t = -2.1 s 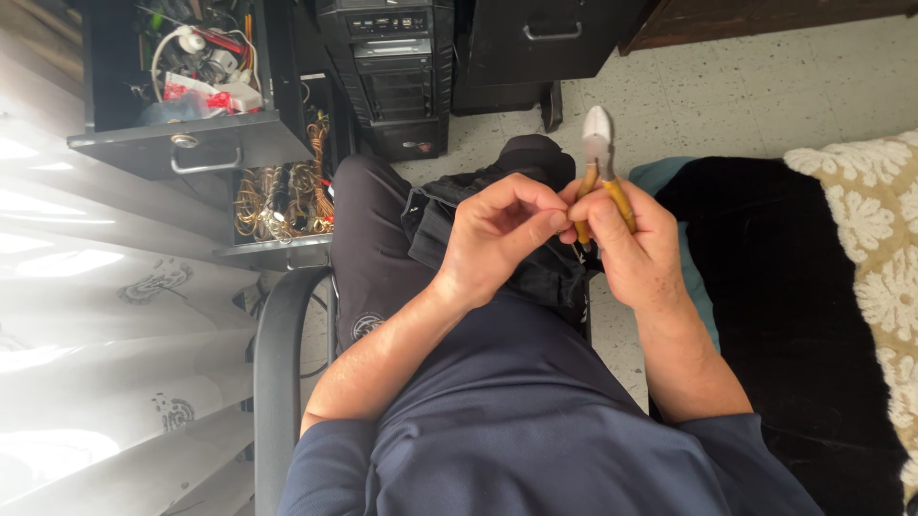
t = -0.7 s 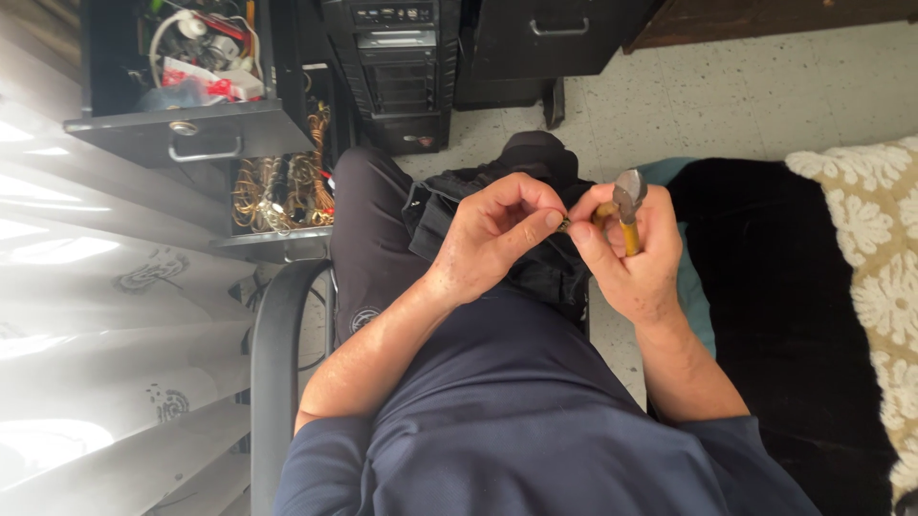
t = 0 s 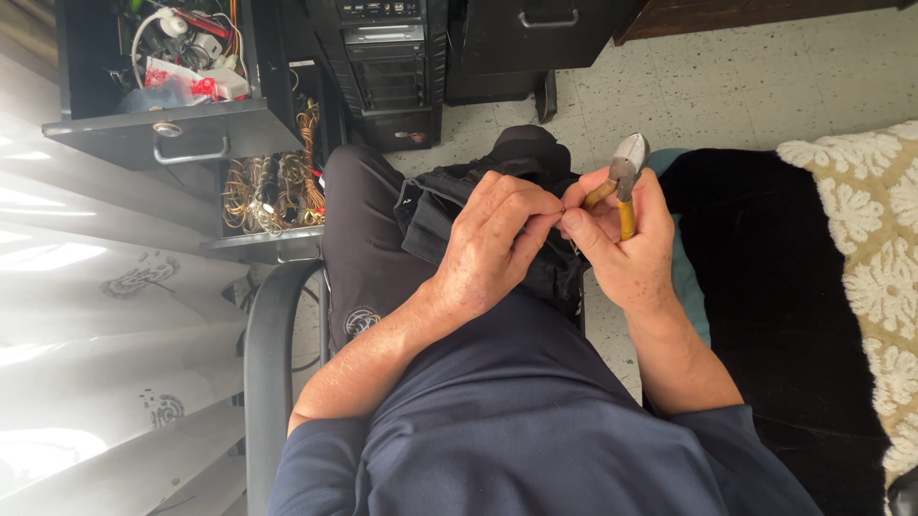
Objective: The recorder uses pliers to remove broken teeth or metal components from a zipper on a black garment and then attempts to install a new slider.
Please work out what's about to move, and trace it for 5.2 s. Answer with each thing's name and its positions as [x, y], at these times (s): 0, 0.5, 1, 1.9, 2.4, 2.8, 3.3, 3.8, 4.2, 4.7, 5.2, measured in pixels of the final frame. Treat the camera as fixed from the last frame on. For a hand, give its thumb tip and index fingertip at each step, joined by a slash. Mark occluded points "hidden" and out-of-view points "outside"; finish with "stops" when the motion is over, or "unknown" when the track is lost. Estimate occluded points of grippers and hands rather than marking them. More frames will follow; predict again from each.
yellow-handled cutting pliers: [622, 181] [622, 167] [579, 197] [531, 197] [533, 207] [531, 221] [525, 217] [525, 219] [529, 218] stops
small metal zipper slider with wire pull: [559, 222] [563, 217] [516, 213] [478, 198] [484, 205] [489, 200] stops
left hand: [556, 213]/[554, 204] [557, 221]/[555, 210] [492, 188]/[498, 184] [461, 196]/[469, 190] [475, 196]/[480, 195] [480, 198]/[485, 196] [476, 192]/[475, 195] [476, 195]/[474, 200] stops
right hand: [570, 213]/[593, 188] [573, 213]/[586, 178] [565, 214]/[584, 192] [531, 201]/[550, 199] [539, 219]/[552, 206] [536, 240]/[535, 253] [519, 234]/[514, 234] [522, 235]/[520, 228] [530, 238]/[531, 231] [528, 239]/[529, 227] [534, 234]/[533, 231]

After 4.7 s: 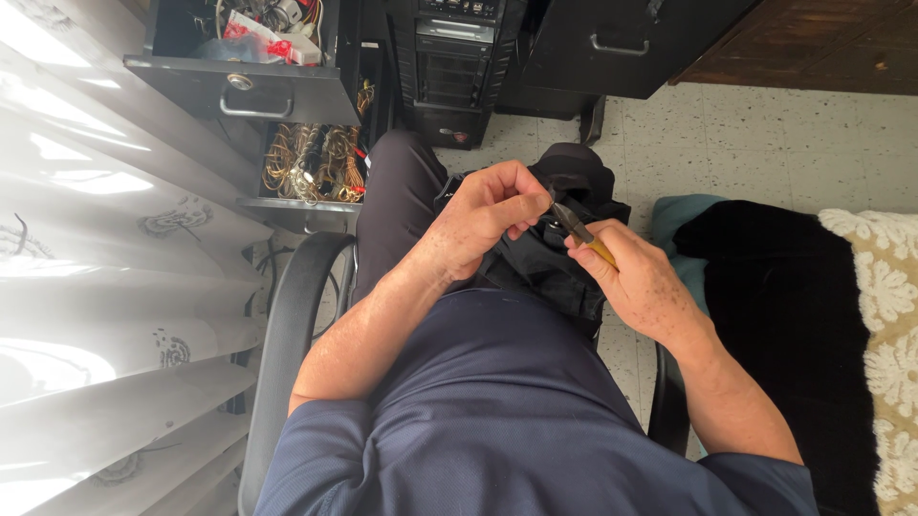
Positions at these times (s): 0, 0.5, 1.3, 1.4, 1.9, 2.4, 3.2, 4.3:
yellow-handled cutting pliers: [582, 234] [584, 233] [586, 234] [587, 234] [587, 236] [585, 237] [587, 242] [639, 209]
small metal zipper slider with wire pull: [551, 201] [551, 203] [554, 214] [554, 214] [552, 214] [550, 215] [557, 215] [575, 223]
left hand: [544, 200]/[538, 207] [543, 202]/[539, 207] [547, 209]/[541, 215] [548, 208]/[542, 214] [547, 208]/[541, 214] [544, 210]/[539, 215] [552, 204]/[549, 211] [569, 216]/[565, 218]
right hand: [576, 252]/[577, 241] [583, 249]/[580, 246] [588, 252]/[586, 254] [587, 253]/[586, 254] [589, 253]/[587, 253] [586, 256]/[591, 254] [585, 260]/[586, 258] [584, 227]/[620, 223]

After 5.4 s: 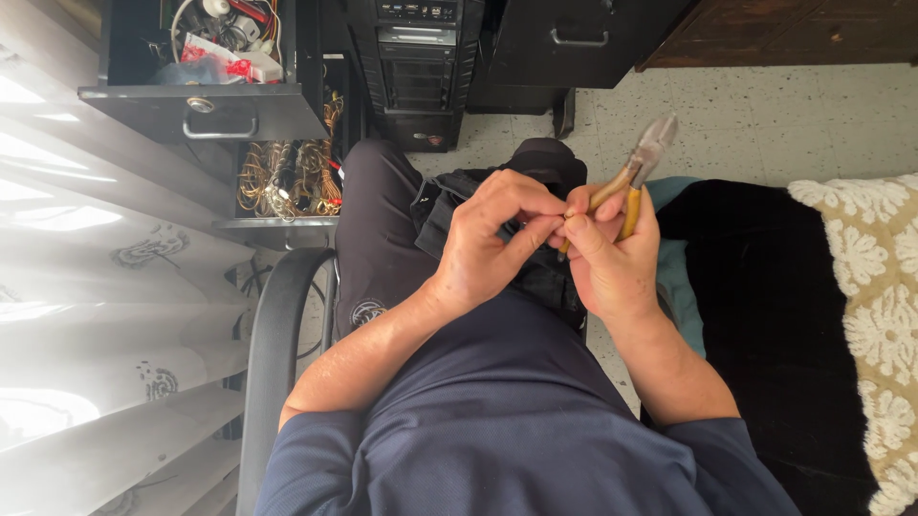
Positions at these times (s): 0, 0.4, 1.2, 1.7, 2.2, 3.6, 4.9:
yellow-handled cutting pliers: [635, 169] [613, 165] [617, 188] [561, 258] [560, 245] [565, 245] [585, 246]
small metal zipper slider with wire pull: [565, 216] [559, 215] [546, 213] [529, 218] [530, 214] [537, 217] [564, 229]
left hand: [556, 221]/[559, 208] [558, 248]/[563, 212] [537, 217]/[536, 209] [523, 221]/[520, 214] [525, 220]/[523, 210] [533, 220]/[529, 211] [555, 222]/[554, 218]
right hand: [576, 218]/[610, 210] [573, 223]/[596, 212] [564, 225]/[594, 221] [586, 282]/[563, 294] [569, 268]/[560, 274] [564, 259]/[561, 248] [583, 261]/[600, 253]

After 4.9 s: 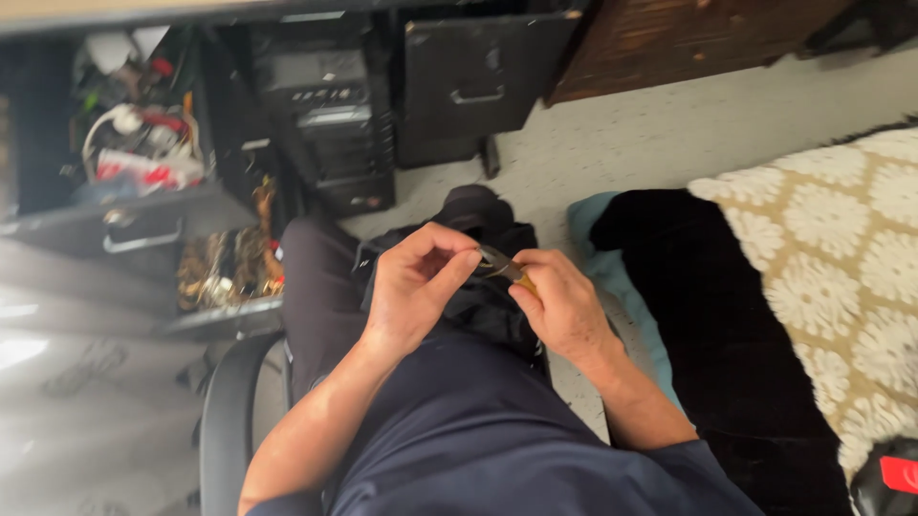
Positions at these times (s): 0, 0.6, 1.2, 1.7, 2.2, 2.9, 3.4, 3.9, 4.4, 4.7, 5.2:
yellow-handled cutting pliers: [512, 271] [532, 274] [531, 271] [524, 270] [522, 267] [516, 272] [516, 280] stops
small metal zipper slider with wire pull: [483, 261] [506, 266] [494, 274] [487, 272] stops
left hand: [474, 257]/[473, 253] [490, 257]/[490, 254] [477, 267]/[480, 267] [471, 264]/[473, 267] [462, 265]/[467, 267] [465, 261]/[471, 262] [470, 259]/[471, 265] [467, 257]/[462, 264] [468, 260]/[464, 268] stops
right hand: [514, 285]/[526, 275] [529, 287]/[548, 280] [524, 281]/[549, 278] [523, 277]/[543, 272] [516, 284]/[530, 271] [513, 287]/[520, 274] [517, 299]/[507, 292] [515, 297]/[507, 295] stops

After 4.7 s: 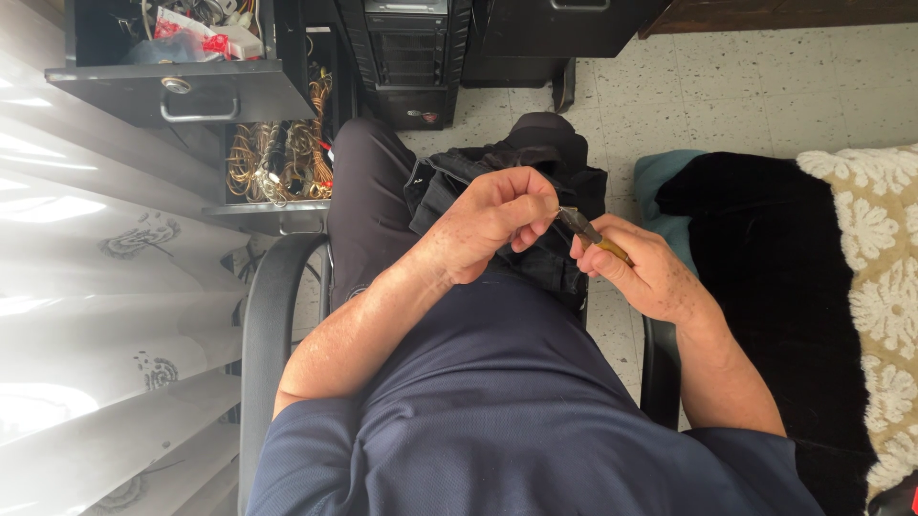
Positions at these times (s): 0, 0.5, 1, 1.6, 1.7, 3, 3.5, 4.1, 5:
right hand: [589, 252]/[581, 257] [592, 254]/[579, 254] [592, 254]/[581, 257] [588, 254]/[583, 261] [586, 256]/[585, 261] [586, 254]/[573, 256] [585, 247]/[571, 239] [584, 251]/[586, 234] [590, 245]/[611, 229]

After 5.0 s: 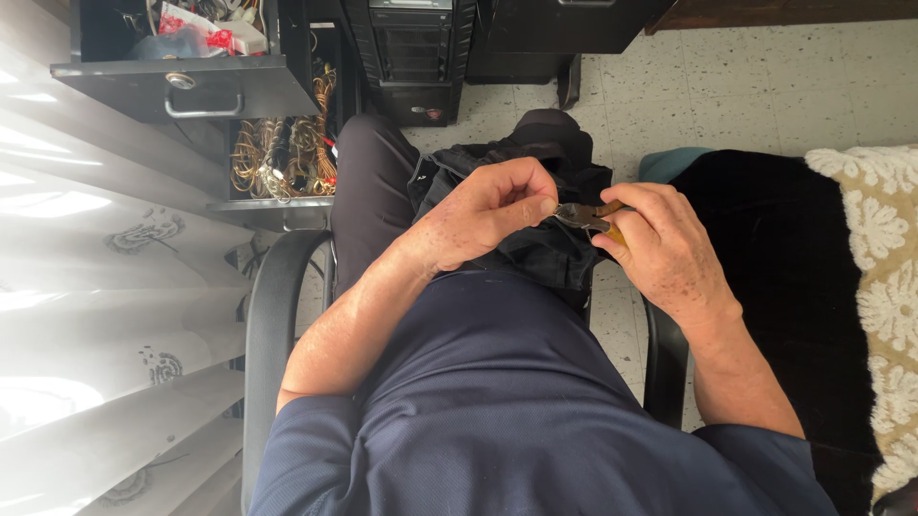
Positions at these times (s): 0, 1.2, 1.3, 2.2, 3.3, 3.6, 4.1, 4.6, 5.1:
left hand: [551, 205]/[549, 212] [557, 213]/[551, 219] [557, 212]/[551, 218] [555, 215]/[543, 221] [557, 231]/[546, 231] [563, 228]/[554, 231] [567, 214]/[561, 220] [561, 208]/[555, 217] [557, 208]/[551, 216]
right hand: [595, 243]/[616, 227] [594, 235]/[620, 221] [592, 236]/[619, 222] [590, 239]/[620, 227] [581, 235]/[626, 228] [595, 213]/[622, 223] [598, 206]/[624, 215] [600, 194]/[621, 207] [595, 211]/[617, 212]

